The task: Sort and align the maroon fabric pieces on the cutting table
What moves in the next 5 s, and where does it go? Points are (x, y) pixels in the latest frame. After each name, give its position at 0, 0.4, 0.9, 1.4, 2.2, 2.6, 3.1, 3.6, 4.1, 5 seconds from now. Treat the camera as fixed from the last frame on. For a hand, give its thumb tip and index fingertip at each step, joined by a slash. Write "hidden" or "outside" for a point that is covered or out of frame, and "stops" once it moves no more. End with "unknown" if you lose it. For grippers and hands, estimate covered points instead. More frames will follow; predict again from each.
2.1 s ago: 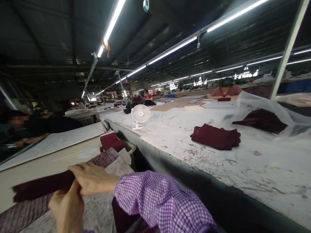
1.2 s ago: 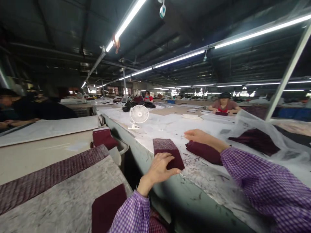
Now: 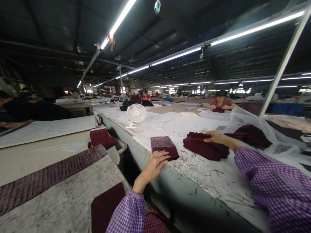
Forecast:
maroon fabric piece: (205, 142) (208, 141) (168, 151) (168, 149) (169, 149) (177, 153) (191, 176) (193, 172) stops
left hand: (168, 160)/(172, 156) (170, 162)/(172, 156) (163, 149)/(162, 160) (161, 146)/(161, 156) (166, 148)/(168, 148) (165, 146)/(168, 153) (191, 151)/(187, 155) (186, 155)/(188, 154) (186, 156)/(189, 156) (183, 157)/(187, 158)
right hand: (206, 140)/(204, 139) (207, 138)/(205, 133) (171, 145)/(174, 150) (171, 152)/(173, 155) (176, 136)/(170, 147) (184, 156)/(179, 151) (194, 163)/(190, 160) (196, 158)/(190, 155) (195, 154)/(192, 157) (192, 156)/(187, 158)

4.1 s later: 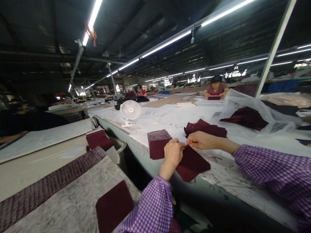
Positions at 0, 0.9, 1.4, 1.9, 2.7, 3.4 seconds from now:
left hand: (184, 147)/(187, 147) (181, 148)/(184, 149) (173, 150)/(175, 152) (169, 151)/(171, 153) (162, 147)/(166, 149) (171, 156)/(169, 153)
right hand: (192, 144)/(190, 147) (189, 146)/(185, 149) (189, 148)/(182, 151) (187, 149)/(174, 151) (186, 147)/(168, 152) unknown

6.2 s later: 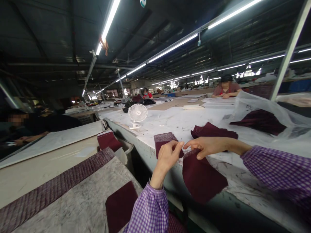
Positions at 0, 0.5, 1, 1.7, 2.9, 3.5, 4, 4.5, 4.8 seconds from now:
maroon fabric piece: (202, 176) (190, 166) (191, 165) (190, 164) (192, 165) (189, 164) stops
left hand: (181, 141)/(181, 148) (183, 151)/(183, 150) (181, 150)/(184, 151) (181, 150)/(184, 149) (178, 151)/(182, 153) (169, 156)/(172, 156) (167, 154)/(169, 157) (166, 159)/(167, 159) (164, 154)/(164, 156)
right hand: (199, 157)/(185, 151) (189, 155)/(180, 148) (188, 145)/(186, 148) (189, 145)/(188, 147) (191, 148)/(187, 151) (186, 151)/(182, 154) (184, 152)/(172, 156) (184, 151)/(170, 156) (184, 152)/(169, 159)

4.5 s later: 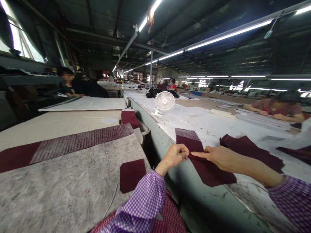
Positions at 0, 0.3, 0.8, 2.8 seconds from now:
maroon fabric piece: (212, 170) (213, 169) (213, 169) (198, 158)
left hand: (188, 154)/(188, 155) (187, 149)/(186, 151) (177, 142)/(175, 146) (155, 179)/(157, 177)
right hand: (210, 154)/(192, 153) (209, 155)/(189, 155) (203, 156)/(199, 151) (188, 147)/(193, 150)

